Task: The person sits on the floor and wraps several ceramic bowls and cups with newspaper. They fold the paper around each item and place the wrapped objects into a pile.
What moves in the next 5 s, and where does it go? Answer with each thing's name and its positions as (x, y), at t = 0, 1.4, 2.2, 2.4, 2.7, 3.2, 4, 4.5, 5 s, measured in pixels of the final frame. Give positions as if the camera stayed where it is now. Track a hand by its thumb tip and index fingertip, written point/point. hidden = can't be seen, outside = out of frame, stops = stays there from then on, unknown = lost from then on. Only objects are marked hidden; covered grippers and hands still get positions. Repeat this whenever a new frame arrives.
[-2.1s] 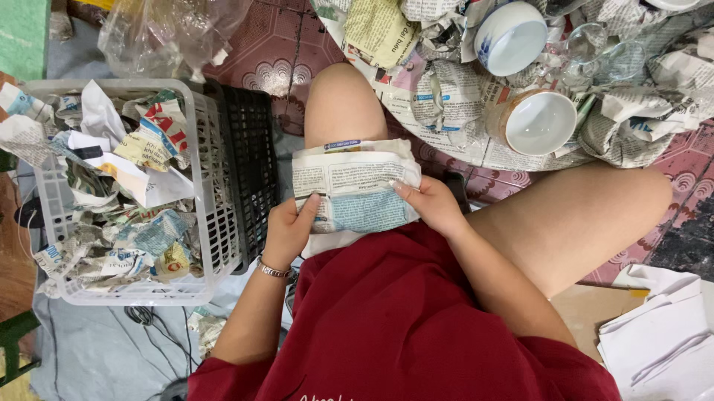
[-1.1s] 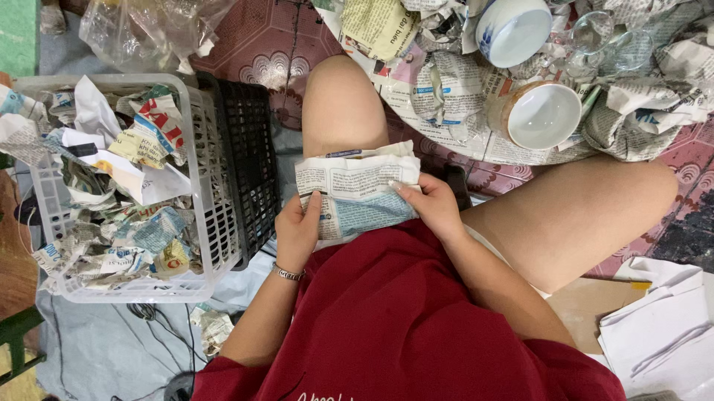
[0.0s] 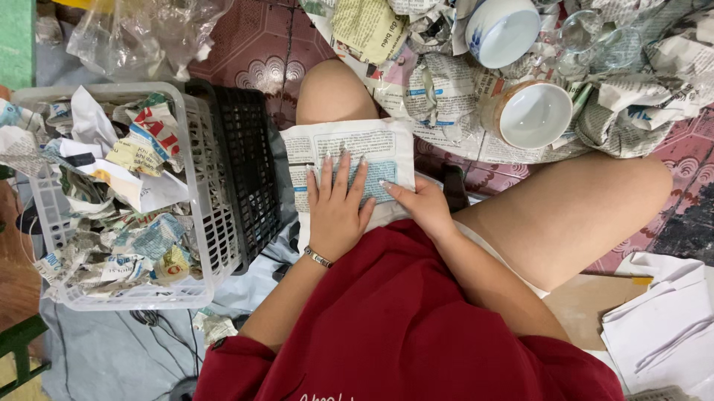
newspaper sheet with blue panel: (353, 162) (341, 156) (350, 138) (360, 147) (361, 167) (350, 170) (338, 176) (334, 167) (349, 174)
left hand: (374, 200)/(364, 164) (373, 213)/(356, 172) (356, 174)/(353, 140) (361, 165)/(359, 130) (355, 159)/(358, 127) (355, 181)/(356, 140) (327, 201)/(326, 199) (321, 171)/(294, 163) (321, 180)/(338, 157)
right hand: (389, 188)/(384, 179) (374, 194)/(358, 159) (341, 236)/(331, 182) (351, 242)/(333, 207) (363, 251)/(343, 229) (382, 191)/(356, 176) (375, 194)/(368, 185) (357, 163)/(373, 167) (351, 155)/(363, 162)

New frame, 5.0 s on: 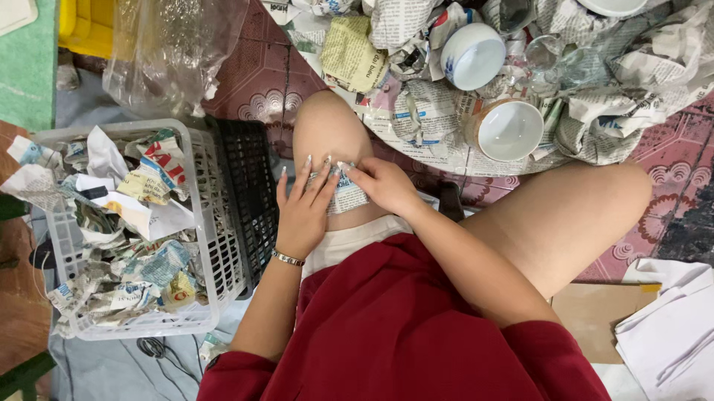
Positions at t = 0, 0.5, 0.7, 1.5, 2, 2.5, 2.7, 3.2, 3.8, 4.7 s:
newspaper sheet with blue panel: (347, 190) (360, 200) (368, 206) (386, 188) (382, 182) (451, 159) (483, 127) hidden hidden (454, 147)
brown ceramic cup with white interior: (507, 129) (507, 129) (507, 129) (507, 129) (505, 131) (546, 159) (532, 152) (516, 140) (510, 134) (510, 134)
torn newspaper sheet with blue headline: (425, 113) (425, 113) (425, 113) (425, 113) (425, 113) (425, 113) (425, 113) (425, 113) (442, 120) (423, 108)
left hand: (320, 197)/(335, 175) (342, 207)/(345, 175) (358, 213)/(343, 169) (364, 194)/(371, 194) (360, 187)/(370, 186) (439, 158)/(428, 164) (472, 141)/(459, 148) (482, 142)/(478, 120) (443, 149)/(437, 95) (415, 115)/(422, 90)
right hand: (348, 173)/(361, 178) (365, 185)/(368, 169) (385, 199)/(381, 192) (473, 169)/(533, 160) (466, 146)/(523, 135) (504, 165)/(565, 172) (494, 164)/(553, 165) (480, 155)/(530, 149) (493, 183)/(549, 175) (498, 189)/(530, 179)

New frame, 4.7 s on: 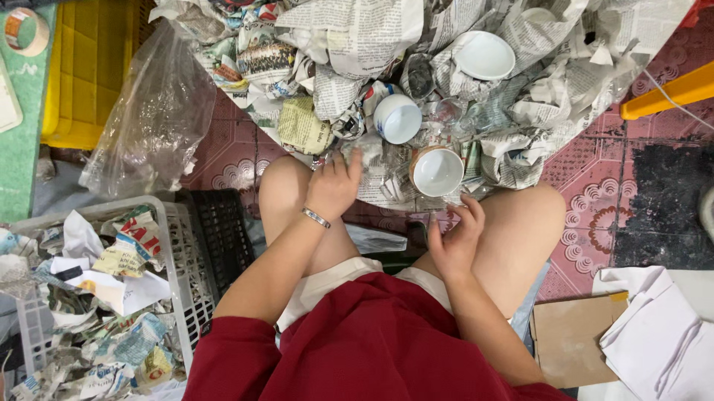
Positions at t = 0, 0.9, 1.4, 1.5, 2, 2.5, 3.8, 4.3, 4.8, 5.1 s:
torn newspaper sheet with blue headline: (359, 159) (379, 246) (381, 248) (381, 247) (375, 245) (369, 261) (349, 253) (354, 250) (338, 252) (308, 235)
white ceramic saucer: hidden hidden hidden hidden hidden hidden (522, 107) (489, 109) stops
left hand: (351, 167)/(352, 146) (359, 251)/(353, 242) (351, 242)/(360, 234) (350, 242)/(360, 237) (347, 243)/(353, 232) (351, 252)/(356, 245) (322, 247)/(330, 246) (327, 250)/(332, 246) (294, 252)/(312, 239) (203, 256)/(236, 237)
right hand: (433, 218)/(454, 206) (395, 240)/(388, 232) (414, 234)/(402, 240) (415, 233)/(404, 241) (421, 240)/(422, 232) (390, 248)/(388, 237) (537, 113)/(556, 87) (504, 158)/(514, 136) (345, 254)/(356, 205) (354, 240)/(352, 217)

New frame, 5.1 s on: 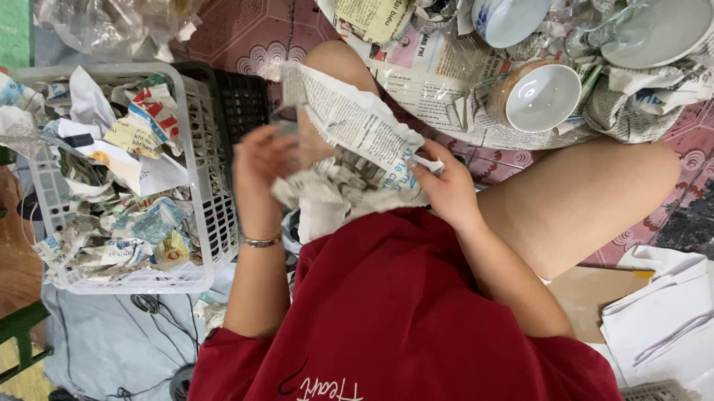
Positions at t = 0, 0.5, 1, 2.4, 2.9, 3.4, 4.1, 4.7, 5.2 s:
torn newspaper sheet with blue headline: (357, 150) (363, 146) (361, 170) (363, 141) (353, 161) (355, 171) (347, 179) (377, 191) (377, 188)
left hand: (240, 148)/(277, 134) (345, 189)/(337, 157) (316, 196)/(304, 165) (381, 208)/(378, 171) (383, 205)/(383, 180) (387, 205)/(383, 175) (289, 167)/(286, 149) (376, 186)/(361, 143) (351, 169)/(321, 130)
right hand: (412, 167)/(415, 140) (424, 157)/(421, 142) (412, 181)/(416, 150) (436, 145)/(431, 136) (421, 190)/(409, 177) (412, 189)/(430, 145) (424, 197)/(403, 189) (437, 198)/(415, 190) (445, 201)/(426, 192)

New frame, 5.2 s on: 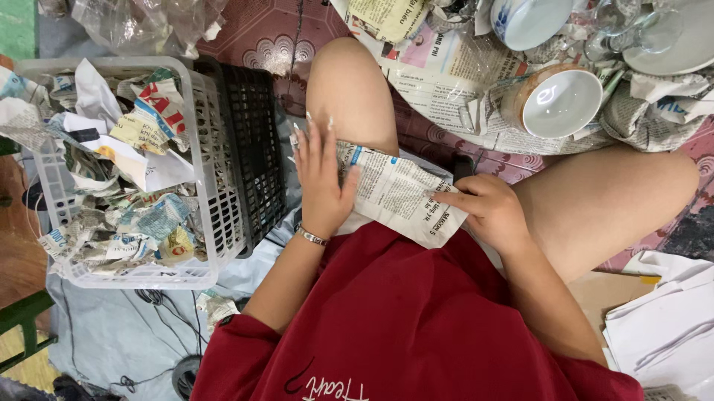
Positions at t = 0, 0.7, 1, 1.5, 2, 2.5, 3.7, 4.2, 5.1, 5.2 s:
torn newspaper sheet with blue headline: (385, 189) (386, 189) (384, 189) (388, 190) (385, 190) (363, 176) (372, 172) stops
left hand: (358, 169)/(330, 129) (332, 151)/(307, 111) (325, 144)/(296, 114) (374, 177)/(348, 133) (382, 178)/(362, 130) (352, 173)/(343, 131) (378, 171)/(373, 124) (387, 195)/(371, 123) stops
right hand: (454, 204)/(435, 195) (458, 204)/(439, 194) (469, 203)/(442, 191) (467, 217)/(445, 181) (409, 180)/(387, 175) (406, 190)/(411, 183) (393, 181)/(401, 181) (384, 170)/(385, 169) (389, 171)/(388, 177) (390, 178)/(387, 181)

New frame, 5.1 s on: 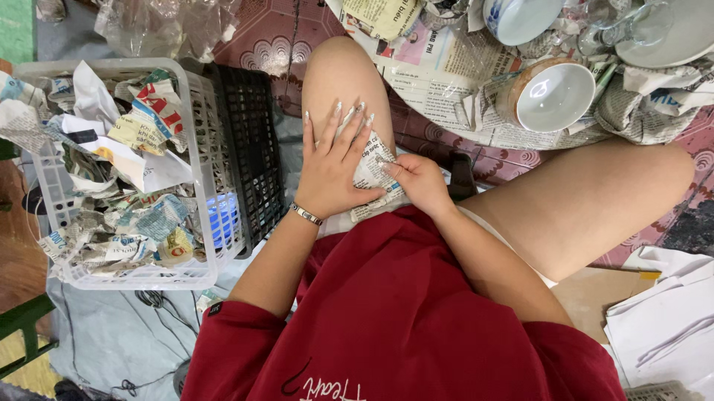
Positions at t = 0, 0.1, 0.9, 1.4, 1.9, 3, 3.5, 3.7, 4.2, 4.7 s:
torn newspaper sheet with blue headline: (370, 167) (371, 167) (371, 169) (381, 180) (346, 150) (354, 159) (365, 164) (364, 167) (365, 153) (368, 155)
left hand: (384, 193)/(367, 122) (383, 192)/(367, 122) (383, 214)/(373, 150) (364, 193)/(372, 174) (336, 168)/(333, 151) (350, 225)/(348, 159) (344, 184)/(357, 174) (347, 187)/(357, 178) (347, 162)/(330, 180) (359, 151)/(330, 109)
right hand: (386, 169)/(385, 175) (387, 176)/(384, 179) (394, 188)/(395, 191) (423, 183)/(416, 186) (399, 166)/(375, 142) (403, 181)/(378, 166) (404, 185)/(387, 155) (390, 184)/(386, 162) (386, 163)/(392, 164) (386, 159)/(393, 154)

